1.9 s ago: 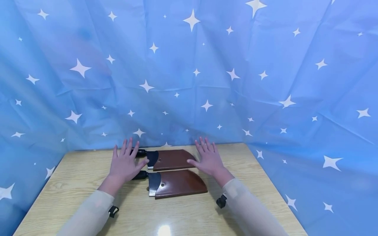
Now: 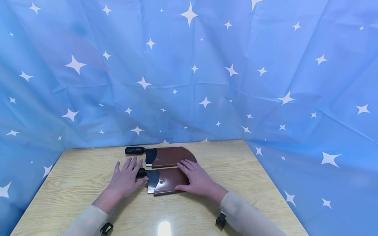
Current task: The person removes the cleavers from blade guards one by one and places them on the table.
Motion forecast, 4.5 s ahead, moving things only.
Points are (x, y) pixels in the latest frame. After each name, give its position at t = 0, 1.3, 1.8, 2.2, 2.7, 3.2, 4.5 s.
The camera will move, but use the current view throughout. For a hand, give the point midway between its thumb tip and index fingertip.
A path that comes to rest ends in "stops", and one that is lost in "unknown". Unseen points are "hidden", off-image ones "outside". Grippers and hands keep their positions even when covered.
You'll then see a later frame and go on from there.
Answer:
right hand: (181, 175) (174, 180) (176, 179) (173, 179) (172, 180) (172, 179) (175, 177)

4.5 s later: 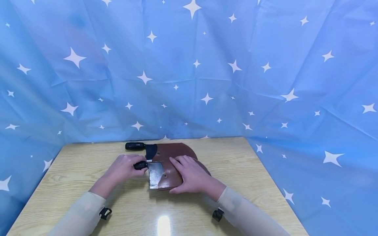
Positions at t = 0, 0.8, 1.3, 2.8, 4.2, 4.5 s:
black-handled steel cleaver: (155, 172) (153, 172) (152, 172) (148, 174) (146, 176) (145, 177)
brown leather blade guard: (180, 175) (184, 174) (184, 174) (188, 175) (193, 175) (194, 176)
left hand: (149, 166) (147, 165) (147, 165) (142, 166) (140, 168) (139, 169)
right hand: (175, 174) (179, 173) (180, 173) (183, 175) (187, 176) (188, 176)

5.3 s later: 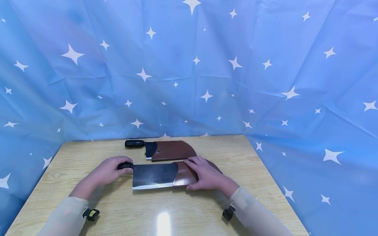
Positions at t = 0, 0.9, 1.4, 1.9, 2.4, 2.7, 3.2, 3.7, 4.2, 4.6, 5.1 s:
left hand: (137, 167) (134, 167) (131, 167) (130, 167) (130, 169) (130, 169) (130, 168) (131, 165) (138, 157) (145, 146) (148, 143)
right hand: (190, 174) (192, 173) (196, 172) (197, 174) (196, 175) (195, 175) (196, 174) (194, 172) (187, 164) (179, 155) (170, 151)

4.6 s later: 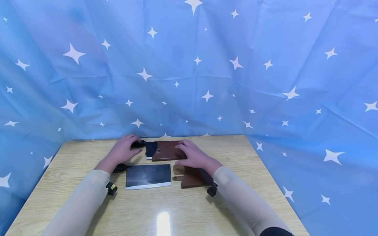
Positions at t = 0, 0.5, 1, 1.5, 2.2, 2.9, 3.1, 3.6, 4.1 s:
brown leather blade guard: (173, 151) (172, 151) (172, 150) (173, 149) (173, 150) (177, 145) stops
left hand: (146, 146) (148, 142) (150, 143) (149, 143) (149, 143) (151, 141) stops
right hand: (180, 155) (171, 151) (164, 150) (162, 150) (161, 151) (163, 146) stops

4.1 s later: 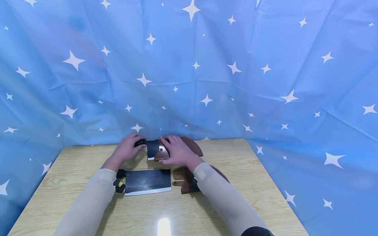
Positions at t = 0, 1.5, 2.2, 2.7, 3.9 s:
black-handled steel cleaver: (152, 148) (153, 144) (151, 144) (149, 144) (144, 146)
brown leather blade guard: (179, 148) (183, 145) (183, 144) (184, 145) (188, 145)
left hand: (150, 143) (149, 139) (146, 137) (145, 138) (139, 140)
right hand: (164, 149) (168, 146) (168, 145) (170, 145) (173, 146)

